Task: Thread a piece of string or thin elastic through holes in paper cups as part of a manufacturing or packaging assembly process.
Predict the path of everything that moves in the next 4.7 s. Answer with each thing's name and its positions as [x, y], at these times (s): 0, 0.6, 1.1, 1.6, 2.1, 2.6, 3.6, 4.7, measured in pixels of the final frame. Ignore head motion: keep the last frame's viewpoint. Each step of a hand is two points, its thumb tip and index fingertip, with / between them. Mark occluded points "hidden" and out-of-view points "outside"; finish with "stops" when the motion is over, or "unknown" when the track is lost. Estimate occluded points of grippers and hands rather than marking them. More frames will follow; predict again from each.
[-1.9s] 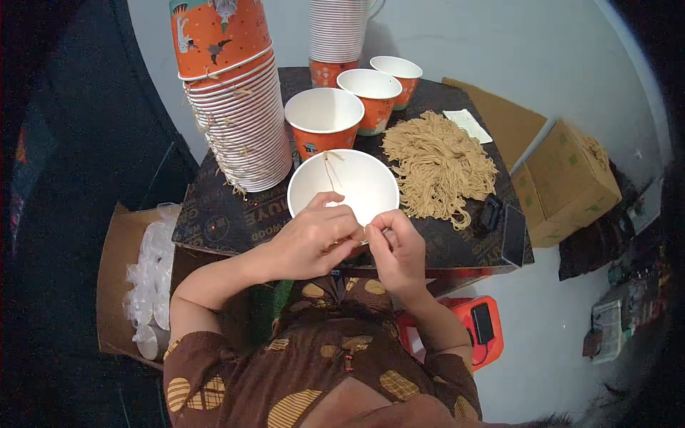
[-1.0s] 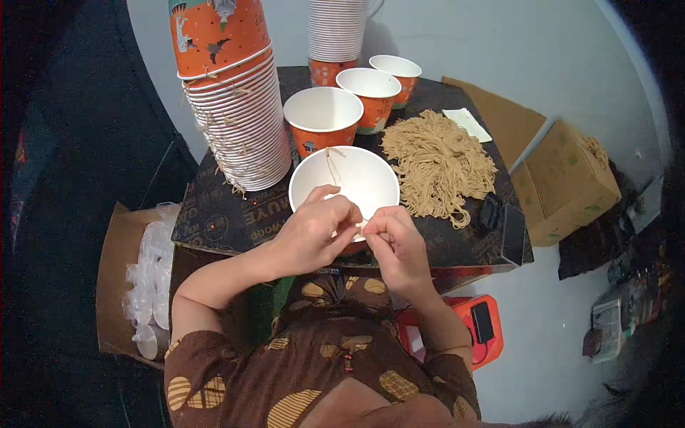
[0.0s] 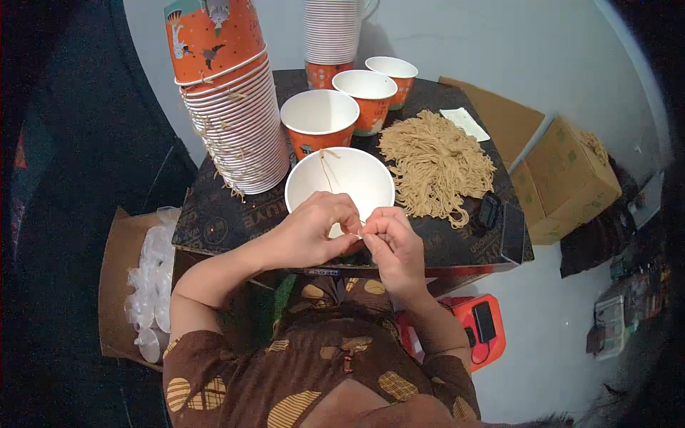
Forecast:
orange paper cup: [339, 190] [341, 193] [343, 193] [340, 194] [339, 197] [341, 203] [128, 47] [221, 28]
piece of tan string: [332, 188] [333, 191] [345, 195] [364, 207] [361, 211] [349, 209] hidden hidden
left hand: [352, 239]/[351, 232] [347, 237]/[346, 234] [344, 237]/[344, 234] [338, 238]/[336, 235] [324, 235]/[323, 231] [296, 194]/[278, 202] outside outside
right hand: [363, 237]/[364, 232] [379, 233]/[372, 222] [374, 232]/[377, 228] [395, 224]/[399, 221] [394, 238]/[395, 234] [379, 264]/[381, 263] [422, 240]/[423, 245] [418, 241]/[418, 242]

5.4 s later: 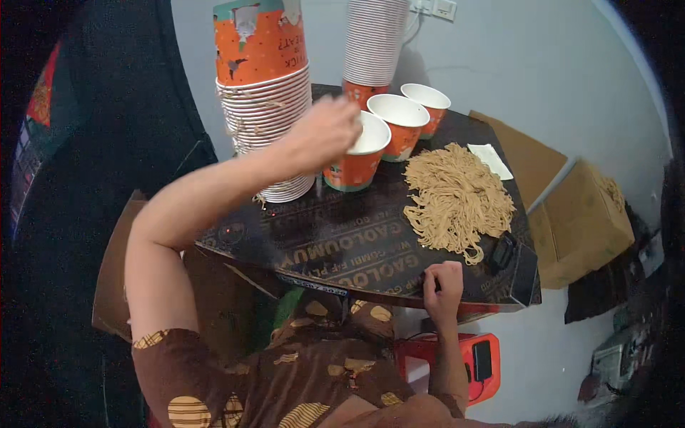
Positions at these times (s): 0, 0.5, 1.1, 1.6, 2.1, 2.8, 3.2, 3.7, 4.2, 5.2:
orange paper cup: [356, 153] [361, 160] [354, 191] [349, 192] [351, 193] [350, 194] [352, 202] [348, 203] [348, 202] [347, 208]
piece of tan string: hidden hidden hidden hidden hidden [424, 263] [382, 248] [372, 240] [372, 236] [366, 254]
left hand: [344, 131]/[345, 123] [339, 176]/[343, 174] [286, 222]/[303, 202] [303, 246]/[309, 238] [322, 244]/[329, 236] [333, 228]/[339, 215] [338, 223]/[344, 215] [354, 220]/[364, 216] [362, 230]/[371, 229] [372, 216]/[363, 226]
right hand: [431, 272]/[432, 274] [451, 268]/[451, 264] [471, 252]/[472, 251] [444, 239]/[444, 236] [441, 238]/[445, 237] [381, 304]/[381, 304] [383, 253]/[385, 255] [374, 243]/[375, 246] [373, 237]/[377, 241] [370, 270]/[368, 266]

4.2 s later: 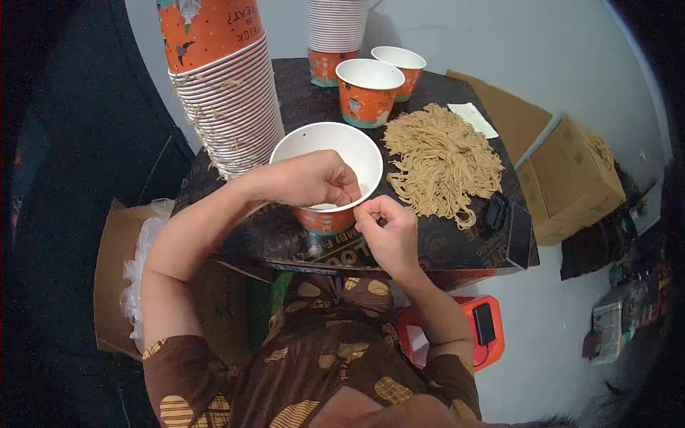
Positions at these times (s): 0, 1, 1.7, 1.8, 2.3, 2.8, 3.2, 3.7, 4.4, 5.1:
orange paper cup: [326, 177] [326, 184] [328, 190] [328, 190] [326, 188] [326, 188] [322, 190] [325, 184] stops
piece of tan string: [356, 211] [351, 231] [372, 213] [372, 201] [370, 199] [364, 211] [364, 208] [368, 198] [367, 204] [365, 207]
left hand: [345, 205]/[354, 203] [354, 189]/[345, 201] [362, 205]/[360, 212] [363, 210]/[361, 216] [361, 208]/[359, 210] [358, 214]/[353, 209] [356, 219]/[354, 214] [360, 216]/[358, 207] [352, 207]/[358, 199] [357, 201]/[354, 197]
right hand: [358, 211]/[362, 215] [357, 248]/[355, 244] [378, 221]/[378, 218] [379, 205]/[379, 204] [377, 222]/[381, 202] [360, 229]/[365, 222] [372, 216]/[372, 204] [369, 216]/[366, 203] [370, 208]/[372, 205] [368, 215]/[374, 210]

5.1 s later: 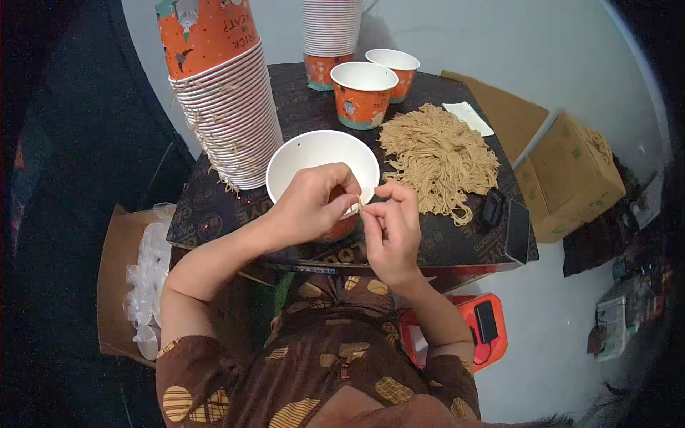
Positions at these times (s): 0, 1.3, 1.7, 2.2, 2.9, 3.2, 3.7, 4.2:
orange paper cup: [323, 183] [324, 182] [324, 182] [329, 182] [330, 183] [331, 184] [342, 189] [315, 185]
piece of tan string: [360, 204] [359, 208] [358, 207] [354, 210] [360, 215] [364, 224] [367, 235] [399, 212]
left hand: [351, 199]/[348, 195] [347, 207]/[345, 200] [350, 205]/[348, 201] [348, 201]/[350, 194] [339, 211]/[342, 205] [339, 208]/[340, 204] [308, 219]/[323, 201] [317, 225]/[317, 216]
right hand: [362, 213]/[368, 207] [364, 206]/[369, 200] [362, 211]/[364, 205] [359, 212]/[356, 212] [368, 223]/[369, 217] [375, 240]/[374, 231] [380, 248]/[380, 244] [425, 272]/[422, 273]

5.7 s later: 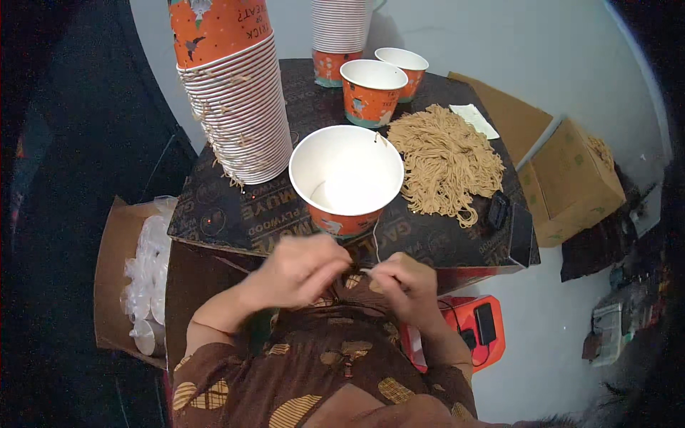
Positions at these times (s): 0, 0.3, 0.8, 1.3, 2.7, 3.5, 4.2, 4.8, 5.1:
orange paper cup: [346, 180] [348, 179] [336, 179] [328, 180] [325, 181] [325, 181] [330, 188] [327, 194] [328, 194]
piece of tan string: [376, 240] [394, 151] [398, 221] [348, 187] [368, 192] [368, 193] [377, 193] [365, 193] [362, 199]
left hand: [336, 261]/[344, 254] [280, 199]/[301, 177] [318, 218]/[330, 207] [329, 207]/[330, 201] [342, 209]/[353, 203] [343, 209]/[342, 208] [355, 197]/[346, 198] [361, 204]/[357, 200] [360, 200]/[355, 190]
right hand: [377, 275]/[376, 268] [466, 212]/[458, 211] [422, 281]/[420, 273] [373, 234]/[377, 237] [359, 227]/[364, 229] [357, 221]/[362, 220] [368, 226]/[371, 222] [380, 202]/[376, 186] [373, 209]/[372, 195]

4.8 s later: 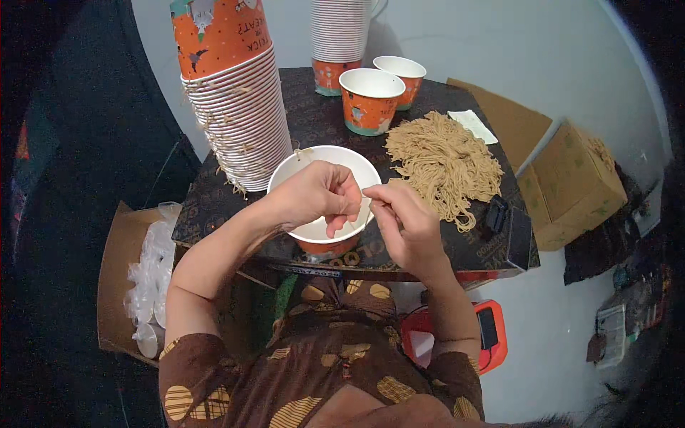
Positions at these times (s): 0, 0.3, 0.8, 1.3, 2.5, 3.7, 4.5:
orange paper cup: [325, 200] [326, 200] [325, 199] [326, 200] [327, 199] [335, 186] [336, 186]
piece of tan string: [362, 199] [359, 204] [359, 207] [359, 201] [358, 225] [329, 175] [337, 180]
left hand: [358, 209]/[354, 206] [357, 205]/[352, 196] [357, 212]/[359, 204] [357, 219]/[358, 220] [359, 221]/[352, 215] [334, 218]/[334, 210] [334, 224]/[339, 218]
right hand: [375, 207]/[371, 192] [369, 214]/[369, 200] [367, 212]/[370, 208] [363, 203]/[364, 187] [368, 228]/[370, 224] [361, 232]/[365, 222] [360, 222]/[362, 214]

